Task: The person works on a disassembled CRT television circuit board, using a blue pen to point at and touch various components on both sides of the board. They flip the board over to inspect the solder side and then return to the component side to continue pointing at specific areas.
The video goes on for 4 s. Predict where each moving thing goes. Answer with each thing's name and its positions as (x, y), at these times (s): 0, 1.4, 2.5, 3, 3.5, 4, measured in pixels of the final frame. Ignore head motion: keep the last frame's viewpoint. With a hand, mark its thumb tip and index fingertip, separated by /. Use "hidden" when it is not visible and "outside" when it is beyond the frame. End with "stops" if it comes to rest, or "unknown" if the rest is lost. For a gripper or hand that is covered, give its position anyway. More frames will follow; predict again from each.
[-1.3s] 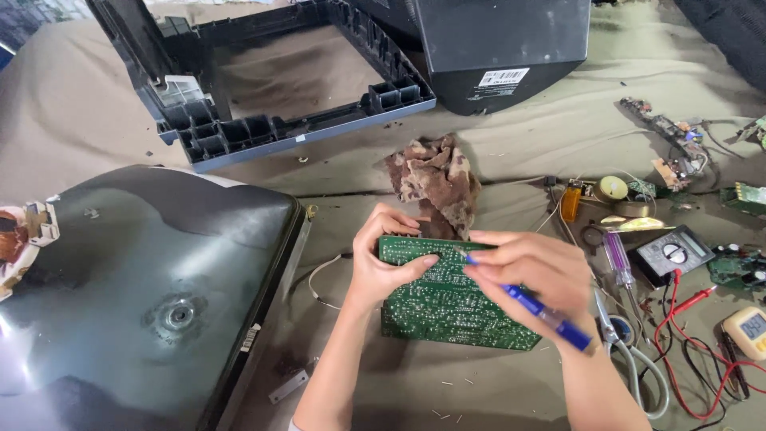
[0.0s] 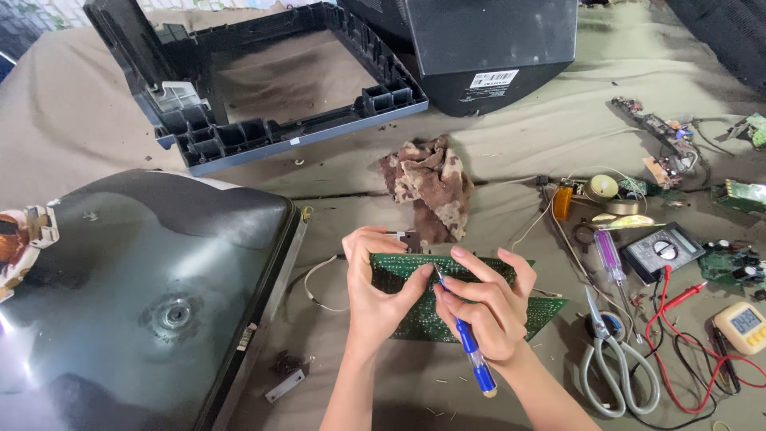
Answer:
blue pen-like tool: (466, 335) (467, 352) (493, 350) (501, 344) (510, 341) (518, 340)
left hand: (427, 265)/(402, 258) (426, 271)/(402, 265) (432, 274)/(400, 258) (448, 275)/(416, 253) (454, 276)/(411, 257) (453, 280)/(416, 261)
right hand: (437, 285)/(451, 307) (437, 285)/(447, 311) (449, 293)/(459, 315) (460, 291)/(470, 309) (465, 290)/(478, 306) (464, 295)/(484, 312)

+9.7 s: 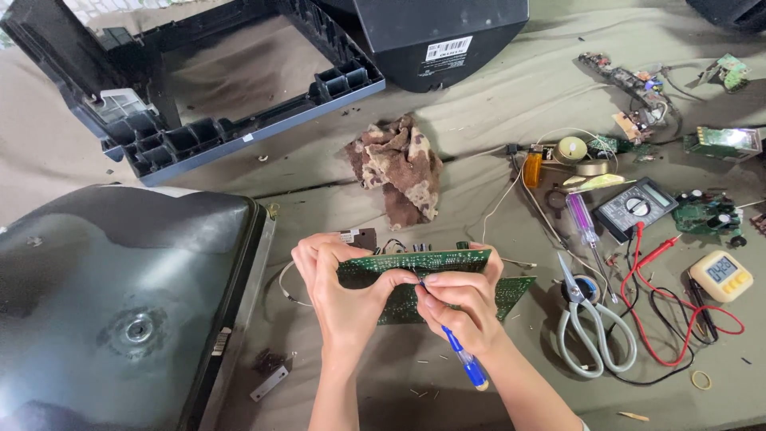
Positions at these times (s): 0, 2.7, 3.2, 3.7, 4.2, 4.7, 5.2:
blue pen-like tool: (452, 339) outside (537, 325) (525, 315) (535, 311) (540, 311) (548, 306)
left hand: (418, 272)/(364, 259) (409, 280)/(367, 250) (458, 270)/(436, 229) (454, 260)/(434, 224) (471, 267)/(427, 241) (474, 265)/(423, 247) (474, 274)/(424, 249)
right hand: (420, 287)/(425, 300) (499, 421)/(491, 416) (485, 285)/(485, 283) (477, 272)/(481, 274) (476, 276)/(483, 274) (478, 282)/(482, 274) (480, 285)/(485, 276)

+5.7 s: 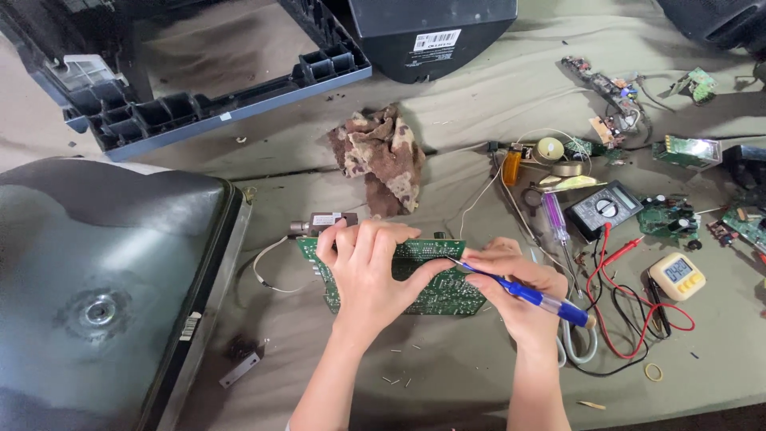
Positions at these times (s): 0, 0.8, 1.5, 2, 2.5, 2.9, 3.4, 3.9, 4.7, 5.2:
blue pen-like tool: (529, 296) (527, 300) (535, 300) (529, 297) (528, 302) (523, 303) (523, 303) (525, 305) (523, 304) (518, 314)

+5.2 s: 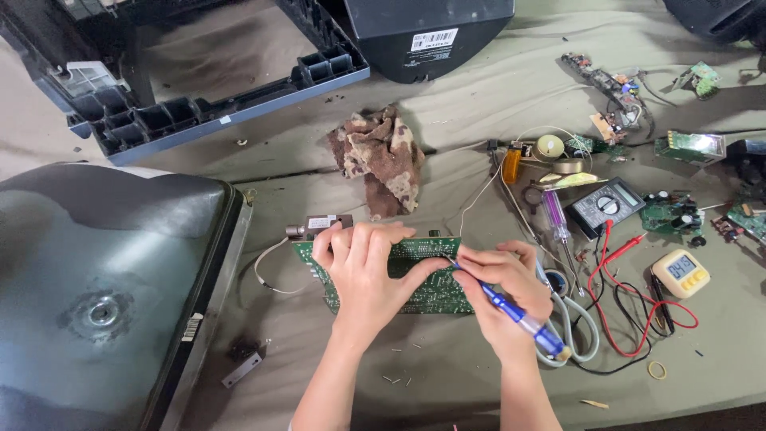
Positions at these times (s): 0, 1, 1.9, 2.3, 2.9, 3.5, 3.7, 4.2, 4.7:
green and brown TV circuit board: (393, 275) (393, 264) (384, 327) (365, 338) (356, 390) (365, 413) (371, 405) (370, 413) (413, 341)
blue pen-like tool: (512, 311) (519, 362) outside outside outside outside outside outside outside
left hand: (448, 261)/(408, 235) (438, 250)/(402, 226) (359, 391)/(371, 374) (292, 368)/(281, 336) (302, 378)/(304, 333) outside/(275, 409) outside/(283, 415) outside/(281, 406) (335, 315)/(369, 286)
right hand: (455, 271)/(462, 269) (520, 311)/(506, 292) (469, 395)/(478, 402) (457, 429)/(467, 428) outside outside outside/(484, 419) outside outside/(462, 406)

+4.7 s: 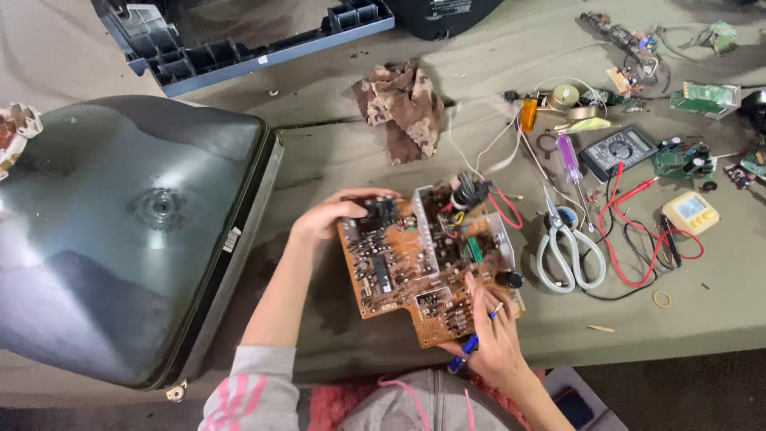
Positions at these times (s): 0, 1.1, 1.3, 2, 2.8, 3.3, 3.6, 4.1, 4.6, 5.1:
blue pen-like tool: (474, 340) (422, 220) (406, 191) (402, 197) (404, 198) (407, 197) (413, 192) (410, 193) stops
left hand: (364, 213)/(393, 196) (380, 215)/(388, 212) (371, 214)/(380, 210) (364, 215)/(382, 209) (365, 214)/(385, 207) (365, 213)/(385, 208) (365, 214)/(390, 209) (359, 209)/(380, 204) (355, 210)/(369, 205) (373, 220)/(379, 211)
right hand: (434, 342)/(477, 289) (399, 228)/(397, 219) (384, 205)/(383, 198) (383, 199)/(393, 198) (389, 198)/(396, 200) (390, 196)/(397, 199) (395, 192)/(405, 196) (391, 194)/(401, 196) (391, 195)/(400, 200) (394, 200)/(400, 202)

